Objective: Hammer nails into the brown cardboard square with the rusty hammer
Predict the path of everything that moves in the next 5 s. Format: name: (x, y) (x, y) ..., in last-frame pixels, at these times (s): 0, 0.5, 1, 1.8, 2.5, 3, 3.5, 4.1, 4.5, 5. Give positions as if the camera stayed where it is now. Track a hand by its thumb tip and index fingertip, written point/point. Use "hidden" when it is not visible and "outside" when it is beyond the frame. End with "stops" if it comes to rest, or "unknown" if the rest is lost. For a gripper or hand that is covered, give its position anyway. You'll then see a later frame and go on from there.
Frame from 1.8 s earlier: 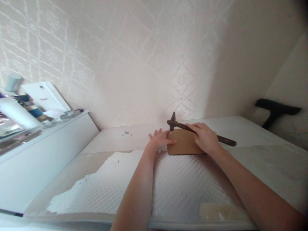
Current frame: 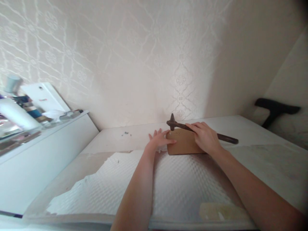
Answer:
rusty hammer: (199, 131) (207, 130) (215, 135) (214, 136) (214, 136) (198, 130) stops
left hand: (177, 141)/(169, 132) (177, 142)/(169, 131) (176, 141)/(168, 131) (168, 134)/(170, 133) (169, 133)/(171, 133) (168, 134)/(168, 129) (168, 134)/(168, 129) (166, 137)/(167, 130) stops
right hand: (196, 132)/(185, 125) (201, 129)/(195, 122) (212, 132)/(209, 126) (211, 132)/(206, 128) (212, 132)/(208, 126) (196, 130)/(186, 123) (195, 132)/(185, 126) stops

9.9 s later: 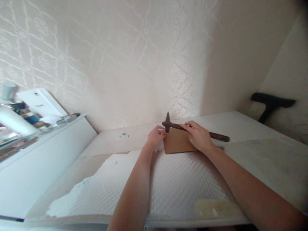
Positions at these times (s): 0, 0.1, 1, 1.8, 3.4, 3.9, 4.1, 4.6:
rusty hammer: (193, 130) (193, 130) (195, 130) (213, 133) stops
left hand: (165, 137)/(165, 130) (165, 136)/(165, 130) (164, 136)/(164, 129) (164, 136)/(164, 130) (158, 135)/(161, 130) (144, 132)/(147, 128) (130, 132)/(131, 131) (130, 133)/(131, 134)
right hand: (191, 131)/(179, 125) (191, 131)/(179, 126) (192, 130)/(182, 125) (208, 129)/(205, 126) (190, 118)/(180, 114) (178, 135)/(176, 132) stops

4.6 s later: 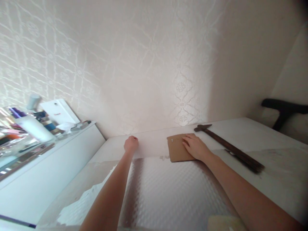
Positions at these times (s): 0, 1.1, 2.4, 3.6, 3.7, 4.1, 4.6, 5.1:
rusty hammer: (224, 142) (224, 142) (224, 137) (199, 138) stops
left hand: (137, 140)/(138, 140) (170, 143)/(172, 142) stops
right hand: (184, 142)/(182, 139) (183, 149)/(178, 144) (214, 132)/(211, 125) (194, 138)/(183, 134) stops

